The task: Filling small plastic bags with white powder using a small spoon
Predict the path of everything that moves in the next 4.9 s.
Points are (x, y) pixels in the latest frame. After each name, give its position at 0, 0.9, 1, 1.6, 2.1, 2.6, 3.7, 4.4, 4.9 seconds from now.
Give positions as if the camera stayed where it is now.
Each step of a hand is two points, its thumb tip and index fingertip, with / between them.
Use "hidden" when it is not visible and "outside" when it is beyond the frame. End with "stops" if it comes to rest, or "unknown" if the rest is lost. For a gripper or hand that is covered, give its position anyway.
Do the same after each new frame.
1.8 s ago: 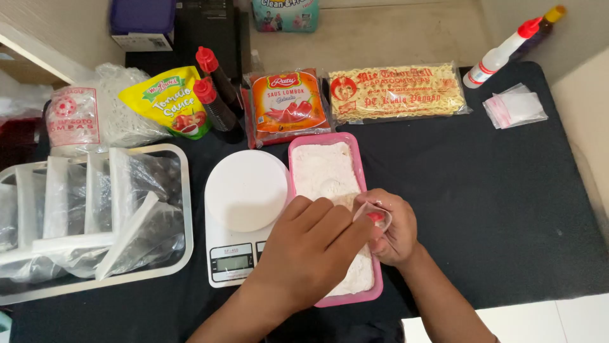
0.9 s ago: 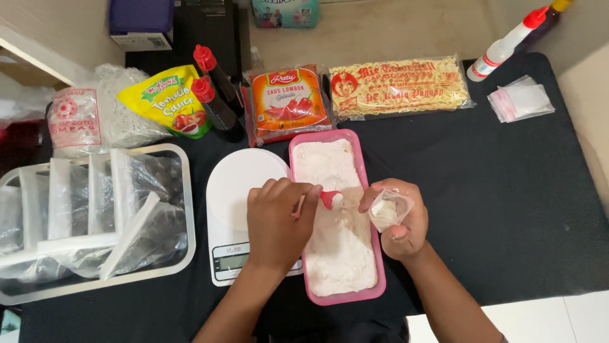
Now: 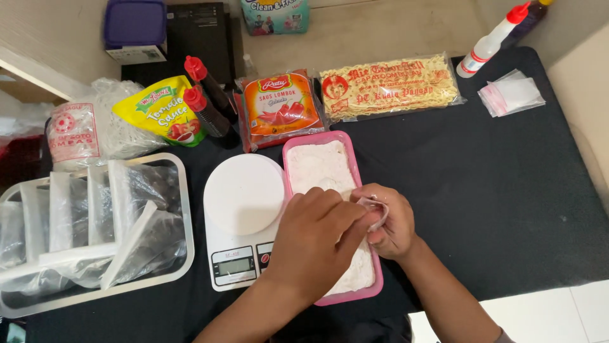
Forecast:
small red plastic spoon: (339, 201) (365, 208) (365, 210) (321, 207) (300, 201) (364, 213) (365, 221) (303, 201) (301, 195)
left hand: (366, 214)/(364, 213) (369, 221)/(356, 218) (363, 222)/(359, 218) (320, 200)/(308, 205) (277, 185)/(281, 207) (377, 233)/(358, 228) (358, 236)/(354, 228) (295, 194)/(288, 212) (276, 184)/(281, 207)
right hand: (376, 239)/(359, 193) (376, 237)/(360, 195) (373, 237)/(360, 194) (379, 231)/(361, 183) (371, 235)/(357, 186) (375, 235)/(361, 191) (367, 251)/(363, 195) (373, 241)/(370, 190) (365, 242)/(363, 188)

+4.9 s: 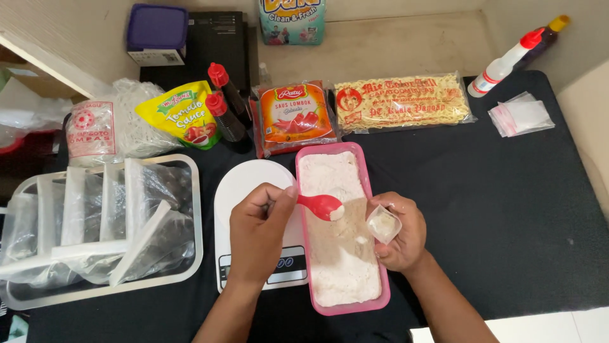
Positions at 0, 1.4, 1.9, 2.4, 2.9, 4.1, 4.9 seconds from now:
small red plastic spoon: (314, 203) (382, 223) (328, 222) hidden hidden (313, 242) (320, 230)
small clear plastic bag of white powder: (383, 225) (387, 236) (394, 221) (358, 240) (341, 224) (373, 227) (380, 199)
left hand: (291, 191)/(294, 214) (370, 232)/(369, 225) (311, 226)/(320, 224) (335, 237)/(345, 248) (319, 231)/(321, 230) (353, 236)/(355, 211) (315, 231)/(311, 228)
right hand: (376, 253)/(375, 199) (386, 261)/(373, 212) (410, 241)/(383, 200) (390, 261)/(336, 212) (361, 213)/(346, 196) (398, 243)/(355, 209) (398, 219)/(366, 181)

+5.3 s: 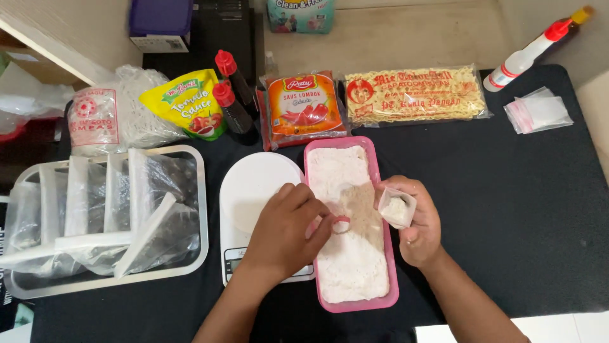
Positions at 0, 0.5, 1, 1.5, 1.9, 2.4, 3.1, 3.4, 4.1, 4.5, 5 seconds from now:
small red plastic spoon: (332, 221) (316, 199) (352, 203) (402, 208) (340, 200) (335, 206) (376, 208) (395, 212) (360, 209) (341, 211) (324, 205)
small clear plastic bag of white powder: (397, 209) (392, 212) (395, 216) (391, 212) (396, 204) (392, 204) (385, 215) (387, 216) (393, 211) (395, 205) (388, 209)
left hand: (332, 216)/(325, 216) (293, 187)/(291, 205) (400, 217)/(388, 221) (385, 216)/(387, 219) (336, 200)/(332, 200) (324, 202)/(322, 210) (368, 209)/(358, 219) (381, 220)/(376, 230) (329, 214)/(328, 210) (335, 208)/(327, 208) (306, 199)/(306, 207)
right hand: (414, 234)/(385, 183) (407, 243)/(385, 186) (388, 241)/(376, 191) (396, 237)/(376, 193) (411, 230)/(386, 182) (408, 232)/(384, 184) (386, 242)/(374, 192) (388, 243)/(376, 194) (401, 236)/(383, 190) (407, 231)/(387, 184) (395, 236)/(381, 187)

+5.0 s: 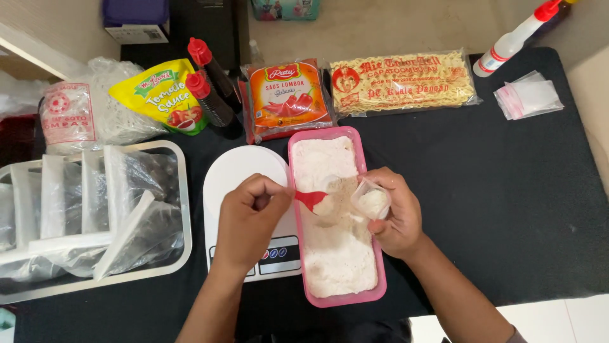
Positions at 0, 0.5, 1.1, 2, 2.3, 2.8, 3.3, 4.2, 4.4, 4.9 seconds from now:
small red plastic spoon: (305, 198) (359, 202) (367, 205) (313, 189) (324, 199) (322, 203) (312, 194) (368, 204) stops
left hand: (288, 193)/(288, 202) (347, 209)/(353, 205) (355, 211)/(355, 211) (300, 193)/(298, 193) (315, 196)/(310, 198) (308, 195)/(308, 200) (288, 186)/(291, 200) (352, 212)/(356, 205) (342, 215)/(358, 206) (360, 216)/(360, 210)
right hand: (378, 229)/(365, 178) (362, 233)/(354, 184) (366, 233)/(358, 185) (385, 222)/(374, 176) (384, 223)/(373, 175) (380, 227)/(371, 177) (362, 234)/(362, 184) (363, 232)/(363, 183) (364, 233)/(363, 184) (371, 237)/(369, 190)

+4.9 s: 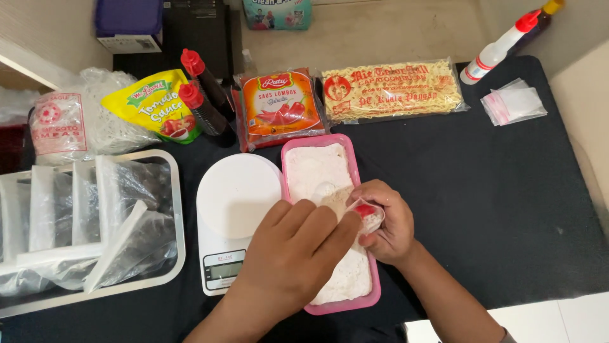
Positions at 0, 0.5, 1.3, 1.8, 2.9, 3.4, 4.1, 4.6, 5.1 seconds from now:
small red plastic spoon: (363, 211) (360, 221) (321, 202) (302, 192) (373, 214) (334, 205) (311, 198) (300, 195) (373, 218)
small clear plastic bag of white powder: (368, 217) (367, 218) (382, 204) (367, 210) (370, 211) (380, 207) (380, 206) (371, 208) (370, 214)
left hand: (352, 223)/(353, 217) (347, 236)/(352, 232) (310, 198)/(312, 200) (277, 184)/(274, 202) (355, 222)/(360, 219) (309, 216)/(303, 206) (299, 199)/(298, 201) (273, 191)/(278, 200) (358, 227)/(363, 220)
right hand: (365, 243)/(362, 197) (368, 243)/(362, 198) (384, 227)/(377, 182) (364, 236)/(368, 187) (367, 240)/(370, 191) (379, 235)/(378, 188) (377, 232)/(379, 185) (369, 233)/(372, 187) (363, 243)/(363, 192)

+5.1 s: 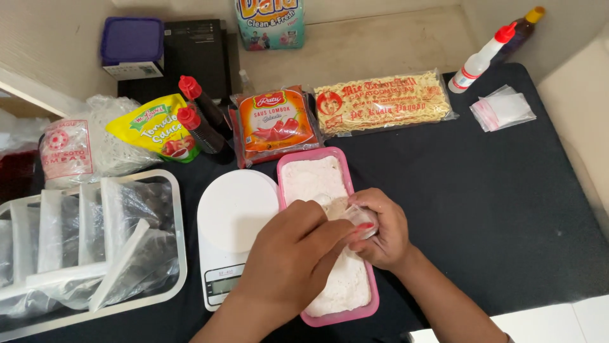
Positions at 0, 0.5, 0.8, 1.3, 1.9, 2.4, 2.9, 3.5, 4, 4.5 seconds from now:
small red plastic spoon: (362, 227) (364, 229) (362, 223) (360, 224) (308, 210) (311, 216) (303, 216) (363, 222) (364, 224) (360, 215)
small clear plastic bag of white powder: (363, 223) (364, 225) (364, 224) (365, 223) (379, 212) (372, 217) (359, 222) (361, 224) (362, 223) (368, 224)
left hand: (348, 236)/(352, 229) (341, 229)/(352, 233) (345, 230)/(349, 230) (348, 247)/(351, 236) (301, 212)/(299, 212) (299, 207)/(297, 212) (283, 207)/(281, 219) (345, 225)/(352, 226) (345, 220)/(350, 234) (341, 220)/(347, 217)
right hand: (357, 252)/(356, 202) (360, 253)/(356, 204) (359, 252)/(359, 202) (360, 252)/(361, 203) (399, 222)/(376, 190) (387, 237)/(366, 194) (356, 247)/(354, 201) (358, 251)/(353, 202) (360, 253)/(354, 203) (365, 250)/(363, 203)

